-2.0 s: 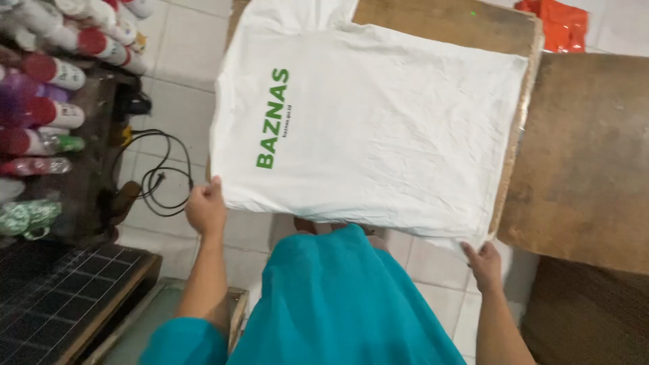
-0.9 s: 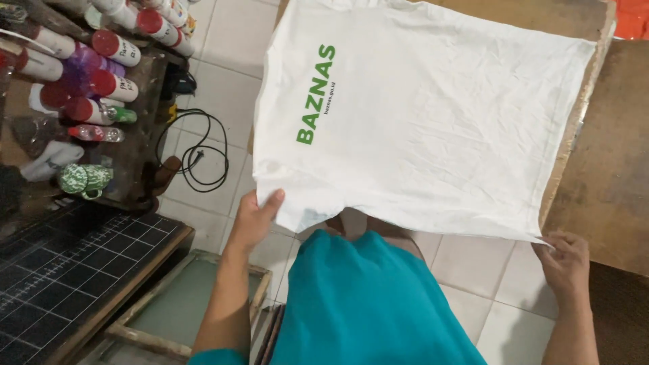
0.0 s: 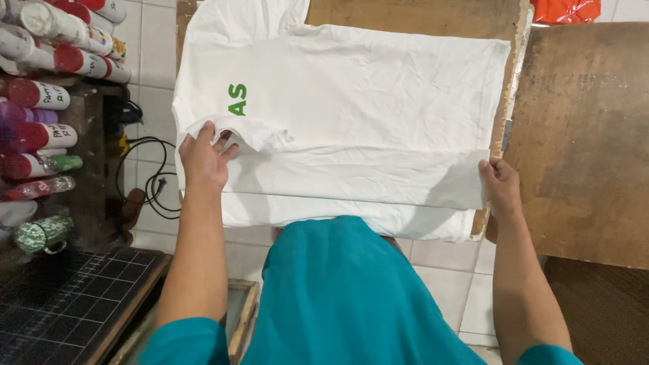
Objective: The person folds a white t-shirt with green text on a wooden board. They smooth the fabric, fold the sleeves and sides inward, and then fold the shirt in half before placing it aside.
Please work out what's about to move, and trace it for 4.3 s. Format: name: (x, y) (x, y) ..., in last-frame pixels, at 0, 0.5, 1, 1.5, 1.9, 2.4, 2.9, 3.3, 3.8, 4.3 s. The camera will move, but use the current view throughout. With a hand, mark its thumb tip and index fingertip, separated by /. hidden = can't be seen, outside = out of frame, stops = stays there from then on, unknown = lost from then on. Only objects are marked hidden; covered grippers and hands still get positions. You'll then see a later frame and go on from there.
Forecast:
white t-shirt with green text: (340, 117) (354, 121) (341, 129) (338, 113) (333, 117) (313, 119) (301, 108) (308, 107) (308, 99) (311, 93)
left hand: (209, 124)/(206, 122) (154, 173)/(157, 173) (180, 190)/(183, 193) (183, 190)/(179, 190) (181, 192)/(176, 191) (169, 195)/(168, 192) (175, 191)/(174, 192) (212, 130)/(209, 117) (226, 109)/(219, 108) (113, 147)/(86, 130)
right hand: (483, 160)/(482, 164) (476, 185)/(475, 187) (482, 179)/(481, 191) (480, 175)/(484, 184) (380, 201)/(395, 180) (302, 109)/(310, 90) (283, 134)/(270, 118) (267, 199)/(261, 191) (278, 139)/(276, 132) outside

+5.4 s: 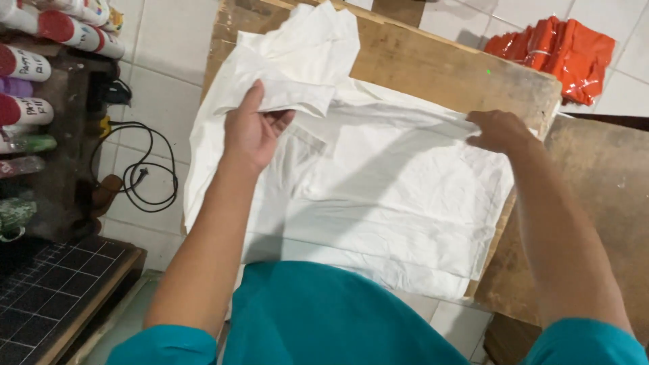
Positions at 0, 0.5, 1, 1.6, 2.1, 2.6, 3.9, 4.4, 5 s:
white t-shirt with green text: (355, 167) (372, 193) (371, 200) (357, 213) (311, 205) (329, 193) (337, 190) (338, 192) (344, 197)
left hand: (260, 79)/(268, 92) (237, 194)/(247, 199) (240, 209)/(244, 211) (275, 208)/(261, 205) (243, 200)/(223, 170) (168, 124)/(132, 93) (230, 212)/(239, 206) (205, 190)/(215, 190) (179, 203)/(179, 207)
right hand: (466, 138)/(468, 119) (514, 219)/(507, 203) (499, 230)/(487, 216) (290, 262)/(289, 212) (267, 231)/(266, 221) (268, 230)/(261, 216) (303, 217)/(304, 210) (273, 233)/(262, 212) (287, 174)/(299, 143)

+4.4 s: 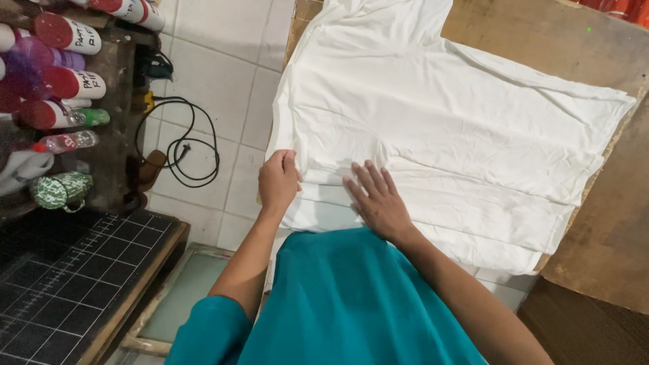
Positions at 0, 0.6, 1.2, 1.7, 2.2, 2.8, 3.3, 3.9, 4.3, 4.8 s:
white t-shirt with green text: (426, 157) (429, 163) (418, 162) (408, 165) (418, 172) (389, 167) (395, 169) (400, 172) (349, 151) (316, 142)
left hand: (289, 155)/(296, 156) (264, 168)/(262, 173) (338, 246)/(331, 262) (539, 247)/(539, 246) (500, 241)/(495, 233) (482, 224)/(476, 217) (519, 259)/(512, 248) (494, 260)/(506, 229) (332, 210)/(329, 214) (282, 191)/(293, 190)
right hand: (352, 200)/(343, 178) (368, 140)/(382, 107) (592, 178)/(599, 163) (577, 162)/(586, 153) (539, 169)/(543, 159) (542, 149)/(536, 147) (536, 144)/(545, 138) (579, 170)/(551, 167) (377, 76)/(378, 76) (312, 80)/(316, 82)

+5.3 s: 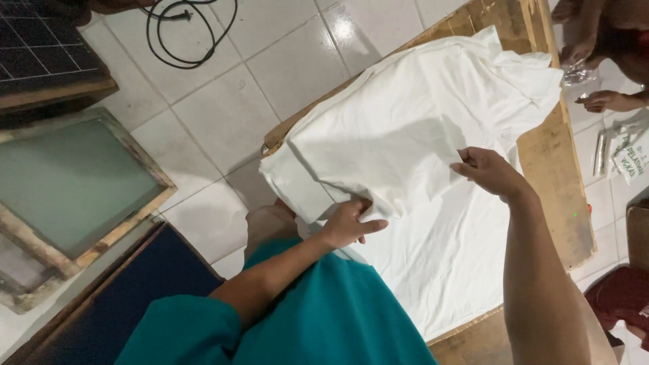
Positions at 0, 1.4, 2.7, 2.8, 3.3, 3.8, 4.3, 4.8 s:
white t-shirt with green text: (380, 147) (491, 217) (425, 190) (417, 186) (438, 221) outside outside outside
left hand: (391, 220)/(382, 209) (333, 214)/(382, 210) (354, 200)/(355, 176) (354, 204)/(347, 177) (408, 230)/(388, 231) outside outside (410, 127)/(407, 89)
right hand: (456, 168)/(455, 164) (589, 268)/(619, 258) (451, 251)/(465, 236) (442, 243)/(450, 233) (460, 255)/(459, 250) outside outside (531, 228)/(552, 222)

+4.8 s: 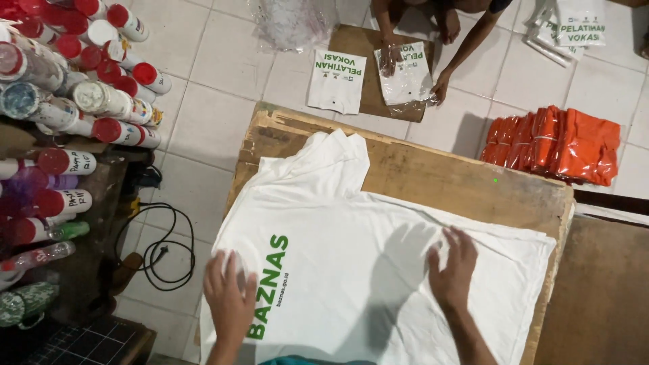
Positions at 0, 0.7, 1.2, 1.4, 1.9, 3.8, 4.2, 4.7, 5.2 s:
white t-shirt with green text: (375, 284) (367, 316) (369, 307) (373, 314) (367, 315) outside (355, 345) (353, 348) (362, 354)
left hand: (255, 273)/(232, 252) outside/(200, 363) outside outside outside outside outside outside outside
right hand: (435, 248)/(445, 231) outside outside outside outside outside outside outside outside

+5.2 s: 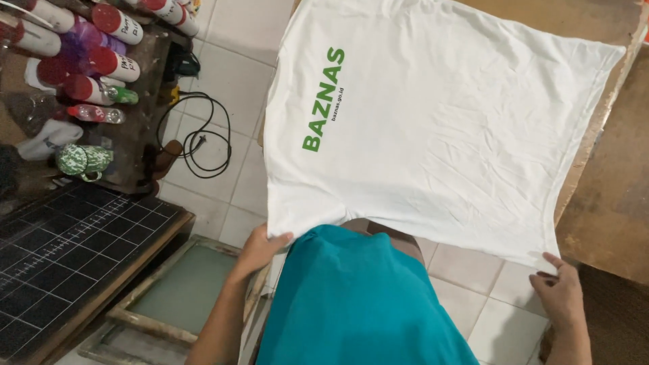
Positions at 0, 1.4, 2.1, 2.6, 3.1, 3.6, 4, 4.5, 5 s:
white t-shirt with green text: (426, 127) (432, 87) (403, 80) (415, 86) (433, 91) (414, 93) (424, 100) (430, 90) (416, 85)
left hand: (291, 234)/(291, 226) (329, 30)/(328, 24) (260, 125)/(259, 131) (242, 128)/(242, 127) (279, 126)/(277, 109) (355, 134)/(355, 106) (360, 83)/(359, 54) (357, 67)/(354, 40) (355, 70)/(353, 36)
right hand: (534, 273)/(546, 256) (489, 128)/(497, 113) (352, 27)/(363, 30) (353, 131)/(347, 124) (359, 154)/(360, 131) (523, 184)/(558, 193) (509, 133)/(536, 127) (376, 76)/(388, 62) outside

